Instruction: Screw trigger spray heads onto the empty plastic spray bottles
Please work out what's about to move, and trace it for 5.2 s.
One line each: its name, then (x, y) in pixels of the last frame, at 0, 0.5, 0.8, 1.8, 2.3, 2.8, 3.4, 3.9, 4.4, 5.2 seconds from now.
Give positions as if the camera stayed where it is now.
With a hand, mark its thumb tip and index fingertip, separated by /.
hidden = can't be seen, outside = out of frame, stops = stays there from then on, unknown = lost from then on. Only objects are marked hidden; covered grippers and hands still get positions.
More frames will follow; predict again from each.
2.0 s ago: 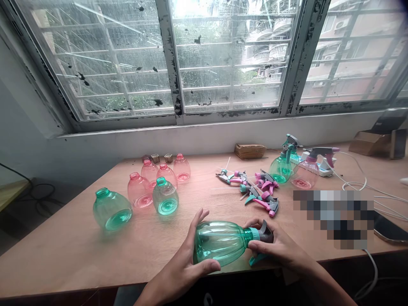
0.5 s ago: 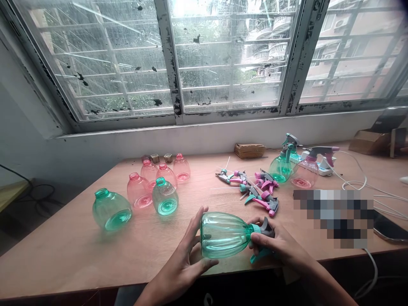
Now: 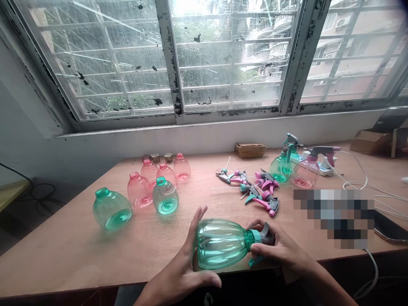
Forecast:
left hand: (221, 282)/(200, 210) (218, 282)/(207, 214) (219, 273)/(200, 209) (220, 276)/(204, 212) (214, 262)/(205, 212) (219, 271)/(211, 217) (219, 273)/(206, 213) (214, 265)/(206, 213) stops

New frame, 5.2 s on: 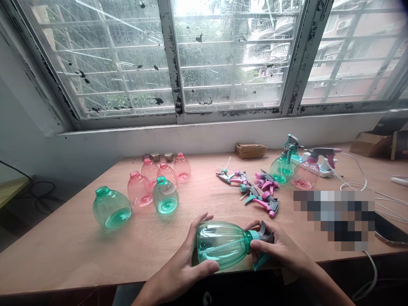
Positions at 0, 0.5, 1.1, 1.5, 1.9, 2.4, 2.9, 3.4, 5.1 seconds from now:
left hand: (216, 264)/(207, 215) (216, 263)/(208, 215) (216, 265)/(207, 215) (220, 278)/(209, 215) (221, 291)/(205, 211) (209, 266)/(206, 216) (216, 276)/(208, 215) (215, 256)/(207, 216) (221, 254)/(209, 213)
right hand: (249, 244)/(246, 233) (249, 243)/(246, 233) (249, 243)/(246, 233) (249, 238)/(248, 234) (253, 242)/(251, 232) (252, 243)/(249, 232) (254, 240)/(249, 231) (262, 212)/(249, 225) unknown

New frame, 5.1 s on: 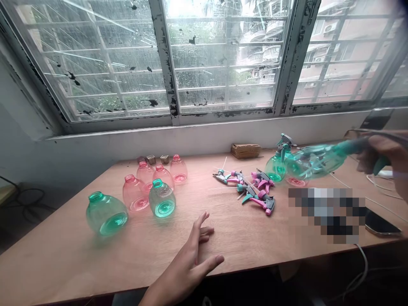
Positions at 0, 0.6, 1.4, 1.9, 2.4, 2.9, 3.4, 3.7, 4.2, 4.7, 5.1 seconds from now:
green plastic spray bottle: (162, 200) (162, 200) (162, 200) (162, 200) (186, 218) (219, 246) (216, 225) (211, 221) (201, 215) (191, 216) (194, 216)
gray and teal trigger spray head: (246, 191) (246, 191) (246, 191) (246, 191) (246, 191) (246, 191) (246, 191) (246, 191) (238, 187) (261, 189) (264, 190)
gray and pink trigger spray head: (266, 203) (266, 203) (266, 203) (266, 203) (266, 203) (273, 200) (282, 202) (274, 205) stops
left hand: (219, 256)/(207, 214) (220, 266)/(216, 226) (220, 270)/(221, 232) (154, 201)/(153, 190) (189, 222)/(181, 203) (225, 282)/(216, 225) (221, 247)/(212, 216) (214, 236)/(205, 215) (187, 222)/(199, 215) (183, 218)/(185, 208) (180, 216)/(185, 208)

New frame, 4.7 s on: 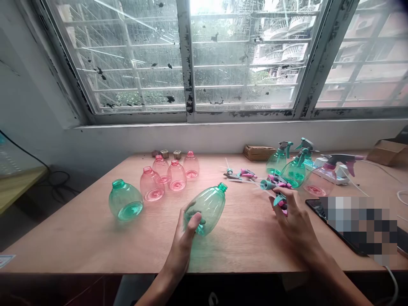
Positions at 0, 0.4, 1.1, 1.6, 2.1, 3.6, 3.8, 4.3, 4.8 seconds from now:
green plastic spray bottle: (205, 211) (207, 211) (219, 222) (225, 221) (232, 232) (233, 227) stops
gray and teal trigger spray head: (277, 192) (280, 193) (268, 202) (269, 222) (277, 232) (278, 234) stops
left hand: (198, 211)/(199, 203) (195, 209)/(198, 202) (212, 220)/(210, 207) (219, 229)/(208, 204) (227, 252)/(217, 206) (229, 249)/(213, 204) (228, 250)/(208, 205) (225, 252)/(212, 205) (228, 254)/(214, 205)
right hand: (272, 199)/(272, 191) (274, 198)/(275, 190) (266, 212)/(264, 204) (264, 224)/(267, 212) (261, 231)/(264, 226) (262, 235)/(258, 228) stops

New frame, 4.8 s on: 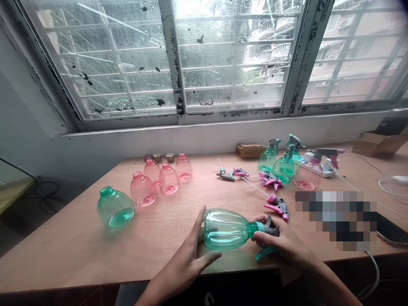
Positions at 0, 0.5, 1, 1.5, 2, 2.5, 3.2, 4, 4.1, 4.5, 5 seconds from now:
gray and teal trigger spray head: (269, 230) (269, 231) (268, 232) (269, 233) (268, 232) (268, 231) (268, 230) (270, 240) stops
black smartphone: (334, 221) (334, 221) (334, 221) (334, 221) (334, 221) (334, 221) (334, 221) (334, 221) (334, 221) (324, 205) (324, 206)
left hand: (219, 255)/(204, 207) (220, 253)/(205, 208) (220, 254)/(206, 210) (220, 254)/(205, 211) (220, 257)/(204, 209) (219, 251)/(203, 208) (214, 241)/(210, 211) (217, 244)/(207, 208) stops
right hand: (253, 233)/(251, 226) (254, 235)/(252, 229) (254, 237)/(253, 229) (254, 239)/(253, 231) (253, 237)/(252, 228) (253, 236)/(253, 226) (253, 235)/(252, 226) (311, 207)/(329, 201) (313, 207)/(330, 201) (316, 207)/(327, 195) (315, 207)/(327, 194)

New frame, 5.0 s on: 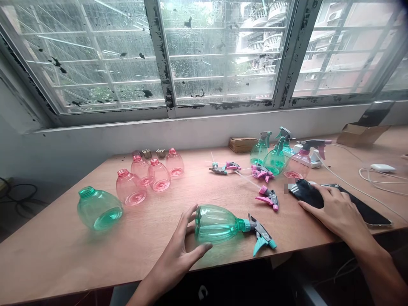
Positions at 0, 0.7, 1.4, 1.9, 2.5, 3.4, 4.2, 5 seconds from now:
gray and teal trigger spray head: (260, 233) (260, 233) (260, 233) (260, 233) (260, 233) (258, 225) (260, 229) (261, 225)
black smartphone: (312, 197) (312, 199) (319, 207) stops
left hand: (208, 241)/(198, 206) (208, 241)/(199, 206) (209, 242)/(199, 206) (209, 241)/(200, 207) (209, 242)/(199, 207) (212, 244)/(199, 206) (212, 245)/(198, 203) (211, 250)/(196, 203)
right hand: (303, 197)/(313, 185) (301, 202)/(307, 189) (305, 207)/(315, 201) (293, 196)/(306, 183) unknown

